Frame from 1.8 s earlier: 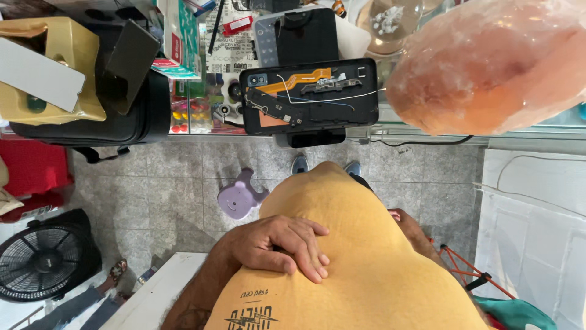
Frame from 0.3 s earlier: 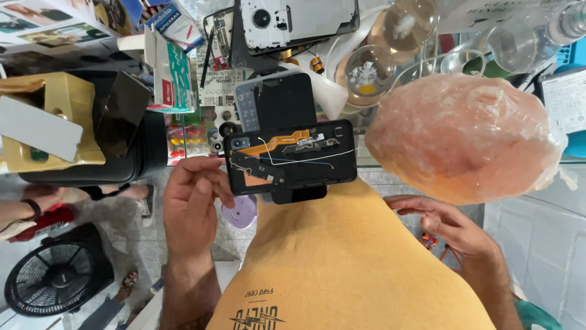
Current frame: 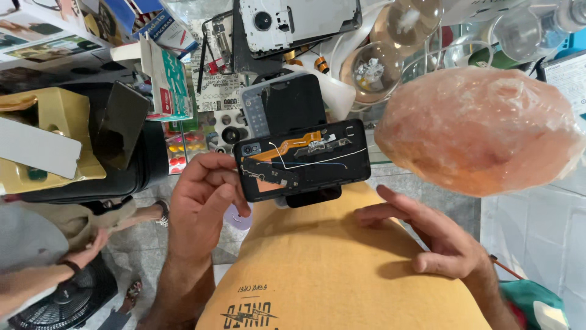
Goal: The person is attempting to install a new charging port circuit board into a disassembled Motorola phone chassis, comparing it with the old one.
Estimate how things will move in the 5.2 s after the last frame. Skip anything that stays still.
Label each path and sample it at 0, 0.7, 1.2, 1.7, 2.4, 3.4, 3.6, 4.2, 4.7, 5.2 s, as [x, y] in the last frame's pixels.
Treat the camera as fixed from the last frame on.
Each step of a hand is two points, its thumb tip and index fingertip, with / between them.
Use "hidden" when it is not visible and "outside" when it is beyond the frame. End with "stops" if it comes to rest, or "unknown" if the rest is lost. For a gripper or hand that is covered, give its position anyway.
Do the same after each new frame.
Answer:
black phone back housing with loose flex cables and boards: [303, 159] [304, 158] [249, 138] [141, 131] [293, 149] [304, 148] stops
black curved tweezers: hidden hidden hidden hidden hidden hidden hidden hidden [572, 71] outside
left hand: [232, 183]/[233, 163] [249, 187]/[243, 163] [182, 179]/[177, 142] [95, 186]/[91, 147] [220, 179]/[215, 153] [142, 244]/[152, 244] [281, 325]/[268, 322] outside/[374, 295] [384, 322]/[379, 287] [402, 305]/[397, 277]
right hand: [417, 261]/[383, 186] [384, 254]/[375, 164] [378, 239]/[363, 169] [348, 207]/[352, 206] [382, 198]/[384, 195] [481, 201]/[481, 199] [553, 115]/[565, 106] [531, 81]/[525, 82] [575, 77]/[566, 83] outside

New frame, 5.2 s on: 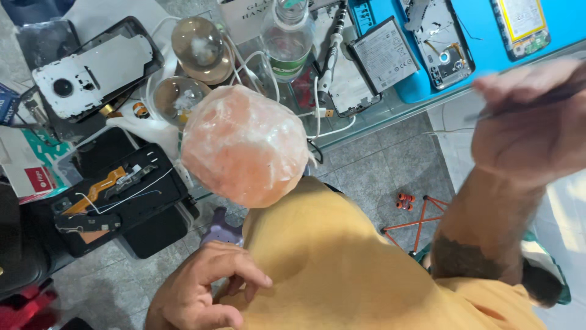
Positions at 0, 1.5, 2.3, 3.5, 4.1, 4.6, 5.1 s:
black curved tweezers: [522, 103] outside outside outside outside [509, 34] [509, 36]
left hand: [241, 323]/[267, 288] [527, 136]/[516, 129] [569, 108]/[558, 108] [566, 40]/[559, 34] [557, 72]/[560, 68] [538, 86]/[544, 76] [537, 90]/[544, 78]
right hand: [572, 109]/[543, 77] outside outside outside outside [508, 34]/[520, 26] [509, 32]/[524, 32]

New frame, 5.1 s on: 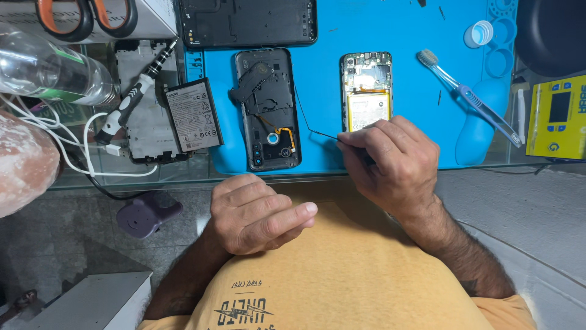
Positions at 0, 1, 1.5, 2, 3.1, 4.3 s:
black curved tweezers: [337, 139] [327, 139] [325, 142] [324, 135] [331, 138] hidden
thin black antenna cable: [302, 110] [302, 110] [302, 110] [302, 110] [305, 94] [337, 127]
left hand: [313, 213]/[313, 205] [314, 219]/[323, 206] [306, 207]/[316, 193] [315, 217]/[324, 204] [308, 110]/[319, 115] [326, 164]/[322, 151]
right hand: [339, 136]/[351, 142] [339, 147]/[344, 151] [341, 149]/[338, 146] [343, 146]/[335, 142] [345, 150]/[343, 143] [480, 177]/[468, 167]

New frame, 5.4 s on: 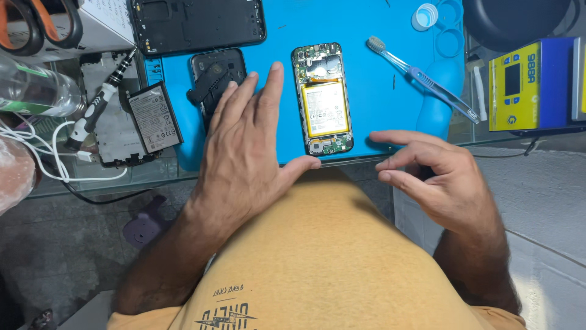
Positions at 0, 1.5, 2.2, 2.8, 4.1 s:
thin black antenna cable: [353, 160] [399, 144] [383, 168] [369, 189] [368, 196]
open phone chassis with yellow-edged battery: [322, 99] [333, 112] stops
left hand: [322, 168]/[279, 69] [339, 149]/[335, 87] [335, 174]/[322, 173] [354, 189]/[346, 183] [349, 196]/[347, 191]
right hand: [380, 175]/[380, 175] [404, 133]/[412, 131] [399, 142]/[402, 126] [397, 122]/[381, 103] [383, 123]/[384, 105]

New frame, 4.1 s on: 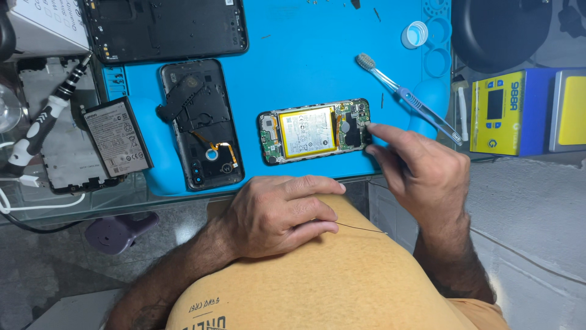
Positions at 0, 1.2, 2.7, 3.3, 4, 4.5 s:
right hand: [370, 144]/[371, 126] [388, 146]/[367, 121] [380, 138]/[367, 122] [373, 143]/[362, 122] [379, 146]/[366, 127] [369, 154]/[358, 134]

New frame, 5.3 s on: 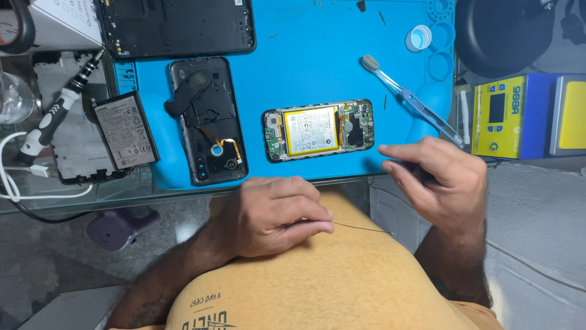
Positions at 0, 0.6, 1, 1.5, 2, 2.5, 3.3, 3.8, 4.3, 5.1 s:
thin black antenna cable: [355, 226] [317, 196] [313, 179] [311, 157] [307, 157] stops
left hand: [331, 228]/[328, 218] [307, 200]/[299, 197] [306, 209]/[283, 160] [292, 169]/[258, 137] [287, 161]/[262, 134] [285, 159]/[264, 134] [286, 158]/[254, 129] [284, 157]/[257, 131] [285, 158]/[265, 132] [284, 159]/[270, 141]
right hand: [380, 163]/[382, 150] [350, 189]/[337, 189] [340, 176]/[340, 171] [331, 154]/[331, 153] [325, 153]/[324, 152] [323, 152]/[324, 151] stops

